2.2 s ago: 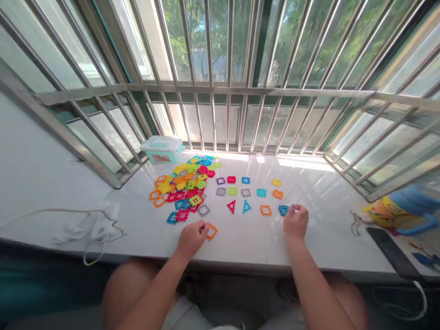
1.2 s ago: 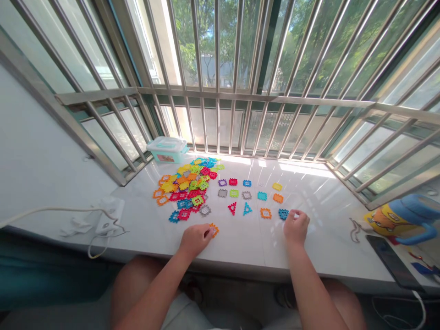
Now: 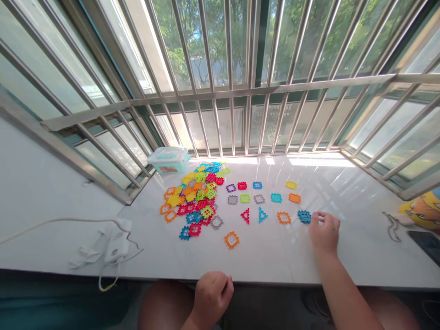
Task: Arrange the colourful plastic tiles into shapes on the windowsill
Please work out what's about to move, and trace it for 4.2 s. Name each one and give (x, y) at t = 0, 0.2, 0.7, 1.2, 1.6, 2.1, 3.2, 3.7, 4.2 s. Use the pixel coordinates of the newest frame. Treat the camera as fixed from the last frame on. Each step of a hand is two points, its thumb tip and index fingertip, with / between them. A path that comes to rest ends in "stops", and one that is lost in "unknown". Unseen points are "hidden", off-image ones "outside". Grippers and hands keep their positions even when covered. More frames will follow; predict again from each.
orange square frame tile: (232, 240) (232, 240) (232, 240) (232, 240) (232, 240) (232, 239) (290, 217) stops
left hand: (228, 278)/(223, 291) (229, 275)/(225, 288) (207, 243)/(201, 255) (222, 245)/(215, 248) (222, 243)/(215, 247) (223, 240)/(215, 244) (223, 235)/(217, 239) stops
right hand: (314, 215)/(315, 214) (313, 214)/(314, 212) (305, 214)/(303, 217) (304, 214)/(305, 222) (303, 215)/(303, 223) (232, 248)/(235, 231) (284, 218)/(292, 212) stops

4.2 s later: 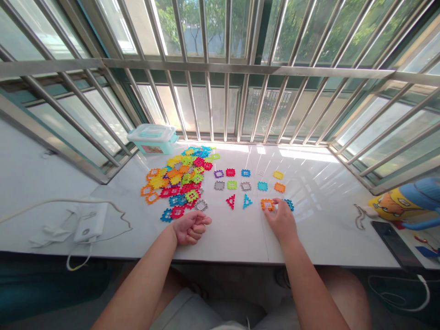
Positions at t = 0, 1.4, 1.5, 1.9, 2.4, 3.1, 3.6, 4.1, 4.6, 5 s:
left hand: (205, 217)/(201, 221) (206, 216)/(202, 221) (206, 215)/(202, 221) (207, 215)/(202, 221) (207, 215)/(202, 221) (207, 214)/(202, 221) (207, 215)/(202, 221) (207, 215)/(203, 221) (206, 217)/(203, 223) (188, 201)/(184, 202)

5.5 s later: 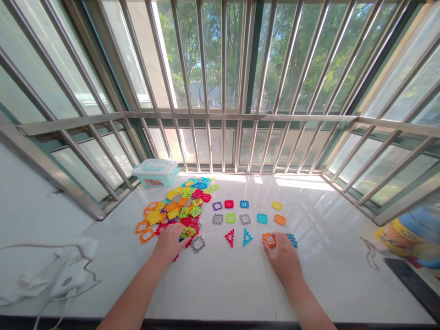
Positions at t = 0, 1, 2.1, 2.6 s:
lime green square tile: (188, 234) (215, 248) (220, 260) (223, 252)
left hand: (188, 236)/(187, 230) (217, 251)/(220, 239) (220, 260)/(219, 249) (206, 266)/(211, 260)
right hand: (265, 241)/(272, 236) (266, 243)/(273, 235) (225, 270)/(224, 256) (229, 258)/(229, 249)

